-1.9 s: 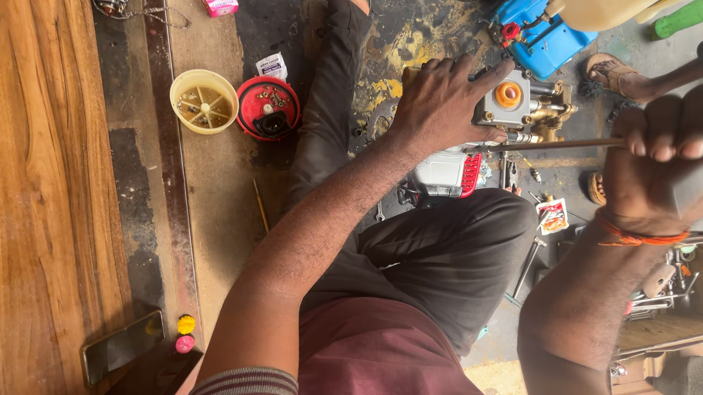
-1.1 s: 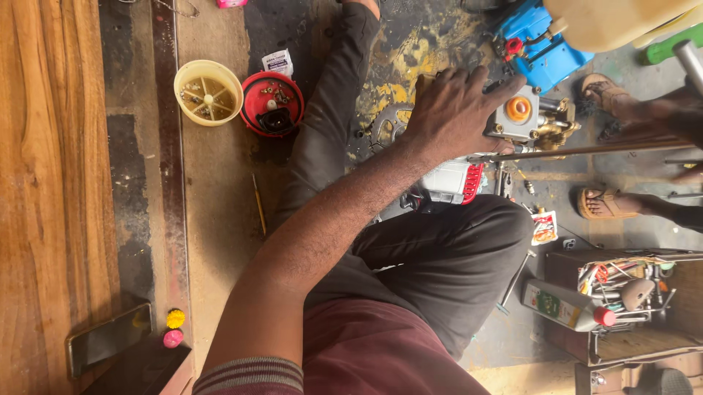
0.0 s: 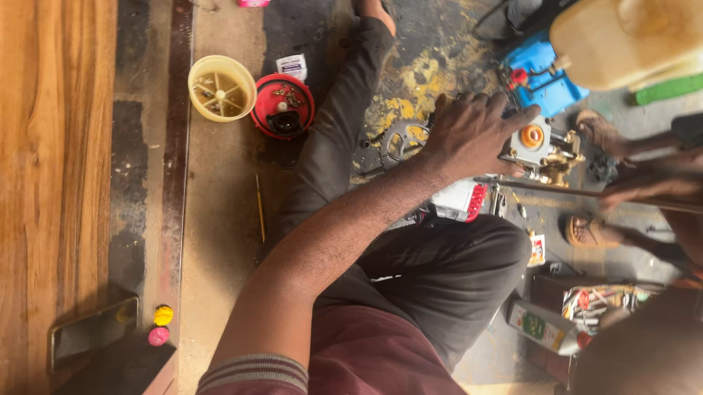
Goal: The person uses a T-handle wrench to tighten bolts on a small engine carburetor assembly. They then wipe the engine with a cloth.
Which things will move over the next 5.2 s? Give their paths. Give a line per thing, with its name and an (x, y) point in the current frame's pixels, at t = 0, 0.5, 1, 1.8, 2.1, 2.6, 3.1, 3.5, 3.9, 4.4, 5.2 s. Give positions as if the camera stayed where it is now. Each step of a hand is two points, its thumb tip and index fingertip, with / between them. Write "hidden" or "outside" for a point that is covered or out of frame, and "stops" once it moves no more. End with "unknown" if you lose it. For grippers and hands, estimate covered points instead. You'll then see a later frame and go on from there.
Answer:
steel T-handle socket wrench: (593, 194) (601, 179) (596, 182) (593, 201) (605, 183) (611, 184) (600, 202) (604, 197) (596, 206) (593, 197) (590, 220)
small engine with brass pump and orange cap: (503, 156) (502, 153) (502, 155) (505, 162) (503, 153) (505, 154) (502, 157) (500, 159) (501, 162) (499, 160) (502, 171)
left hand: (513, 181)/(535, 102) (514, 180)/(537, 99) (514, 179)/(536, 101) (513, 183)/(537, 109) (516, 173)/(533, 98) (509, 180)/(532, 103) (514, 184)/(542, 107) (511, 189)/(540, 110) (507, 195)/(547, 118) (509, 192)/(542, 114) (509, 202)/(551, 128)
right hand: (641, 211)/(611, 195) (686, 184)/(662, 151) (699, 182)/(666, 127) outside/(667, 152) outside/(671, 149) outside/(681, 167) outside/(674, 154) outside/(686, 171) (702, 178)/(679, 160) (672, 184)/(657, 177) (688, 180)/(676, 172)

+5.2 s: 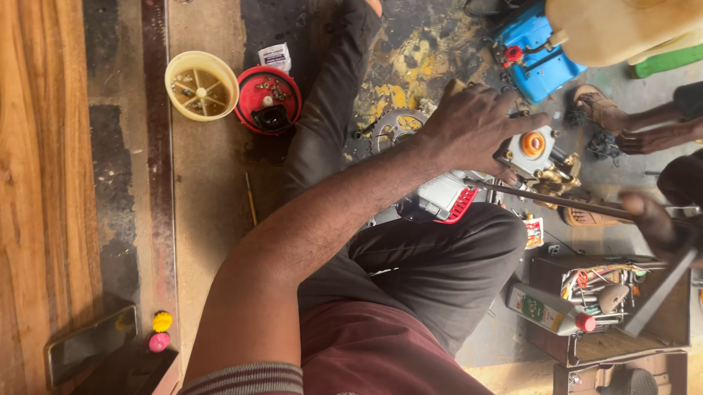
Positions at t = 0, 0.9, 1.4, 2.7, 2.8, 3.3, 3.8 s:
steel T-handle socket wrench: (588, 206) (606, 184) (595, 181) (589, 198) (589, 202) (606, 188) (590, 187)
left hand: (505, 192)/(546, 114) (510, 167)/(517, 89) (504, 174)/(529, 98) (502, 184)/(535, 109) (504, 186)/(540, 106) (510, 182)/(520, 103) (503, 184)/(541, 111)
right hand: (688, 164)/(676, 154) outside/(696, 194) outside/(688, 206) outside/(647, 182) outside/(652, 188) outside/(682, 206) outside/(691, 205)

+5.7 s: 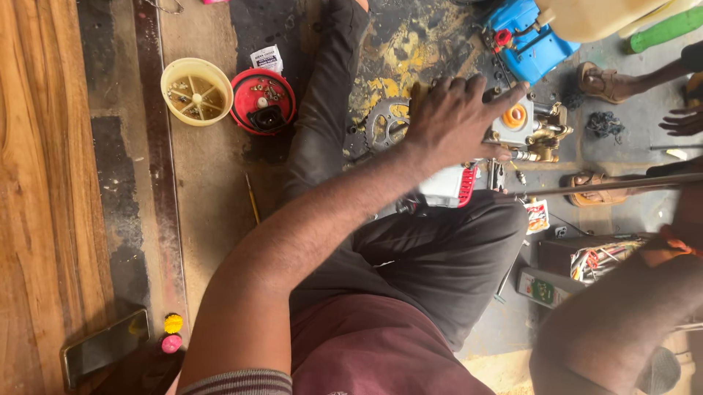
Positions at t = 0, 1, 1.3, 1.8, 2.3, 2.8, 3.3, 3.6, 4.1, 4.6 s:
steel T-handle socket wrench: (610, 185) (581, 188) (580, 179) (587, 161) (597, 177) (577, 164) (578, 174) (594, 165) (611, 184) (577, 159)
left hand: (501, 164)/(524, 80) (503, 169)/(535, 91) (500, 166)/(529, 90) (508, 165)/(513, 79) (496, 169)/(526, 90) (496, 168)/(529, 89) (493, 171)/(533, 93) (507, 164)/(519, 79) (501, 160)/(517, 75) (496, 165)/(530, 86)
right hand: outside (650, 181)/(618, 186) outside/(672, 196) outside/(679, 177) outside/(693, 180) (685, 144)/(654, 178) outside/(680, 176) outside/(678, 168) outside (692, 139)/(665, 172)

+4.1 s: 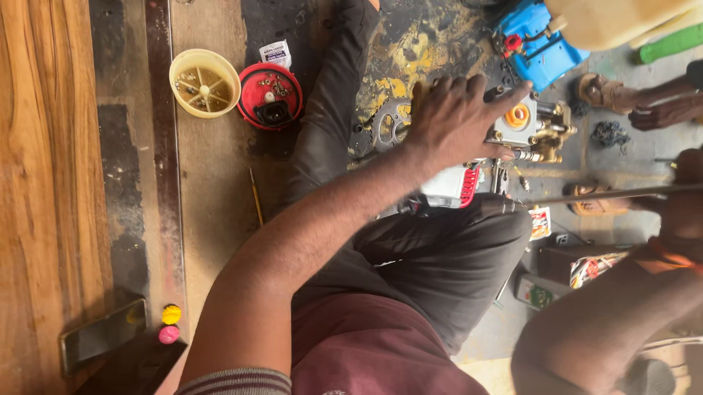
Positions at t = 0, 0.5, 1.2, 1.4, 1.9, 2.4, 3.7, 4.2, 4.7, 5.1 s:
steel T-handle socket wrench: (615, 194) (583, 167) (569, 204) (576, 198) (603, 148) (607, 174) (602, 180) (621, 178) (529, 181) (523, 184)
small engine with brass pump and orange cap: (492, 139) (488, 142) (489, 153) (492, 151) (486, 135) (487, 135) (492, 140) (489, 135) (473, 133) (457, 133)
left hand: (506, 165)/(528, 80) (501, 170)/(539, 92) (493, 185)/(555, 122) (499, 180)/(553, 110) (512, 152)/(508, 69) (493, 162)/(530, 85) (506, 169)/(530, 82) (512, 150)/(505, 69) (486, 158)/(487, 70) (494, 136)/(475, 49)
right hand: outside (700, 152)/(671, 184) (689, 169)/(667, 192) outside/(685, 196) outside/(694, 166) outside/(699, 192) outside/(672, 175) outside (514, 163)/(515, 171) (491, 162)/(518, 155)

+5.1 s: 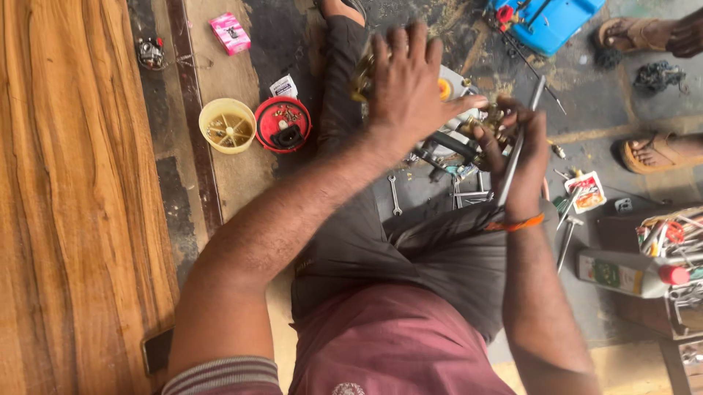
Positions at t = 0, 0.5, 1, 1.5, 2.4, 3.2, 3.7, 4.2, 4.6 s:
steel T-handle socket wrench: (518, 143) (594, 166) (593, 113) (554, 106) (564, 109) (584, 97) (511, 92) (500, 88) (529, 84)
small engine with brass pump and orange cap: (442, 110) (426, 111) (444, 106) (446, 108) (440, 110) (443, 111) (445, 105) (438, 108) (437, 112)
left hand: (480, 103)/(435, 27) (437, 142)/(413, 29) (450, 134)/(428, 31) (450, 139)/(429, 31) (441, 142)/(426, 34) (447, 141)/(429, 34) (451, 132)/(428, 32) (445, 136)/(427, 34) (441, 138)/(438, 48)
right hand: (480, 128)/(506, 115) outside outside/(696, 102) (696, 54)/(624, 90) (625, 62)/(601, 39) outside (493, 73)/(511, 91) (500, 60)/(526, 29) (514, 16)/(457, 54)

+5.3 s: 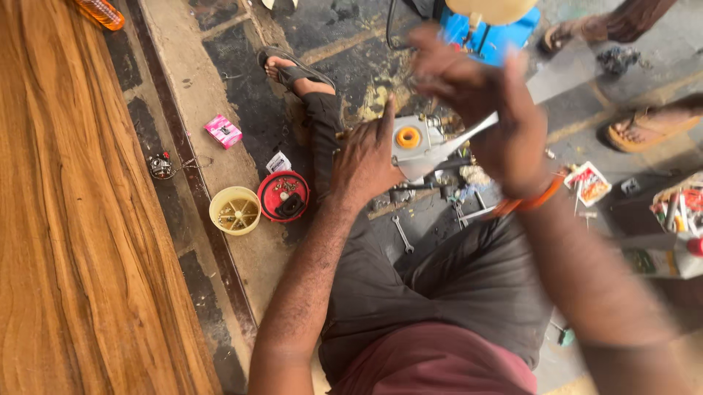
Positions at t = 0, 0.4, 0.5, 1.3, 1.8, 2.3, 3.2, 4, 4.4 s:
steel T-handle socket wrench: (478, 127) (465, 137) (469, 134) (481, 130) (475, 120) (535, 243) (466, 213) stops
left hand: (430, 175)/(387, 97) (429, 177)/(386, 98) (430, 175)/(385, 97) (428, 176)/(385, 99) (423, 174)/(382, 102) (419, 177)/(378, 95) (417, 182)/(377, 100) stops
right hand: (480, 74)/(419, 84) (445, 130)/(472, 123) (431, 110)/(439, 128) (464, 83)/(429, 45) (479, 97)/(473, 82) (579, 211)/(574, 211) (433, 184)/(440, 170) (424, 179)/(427, 168) (423, 177)/(425, 169)

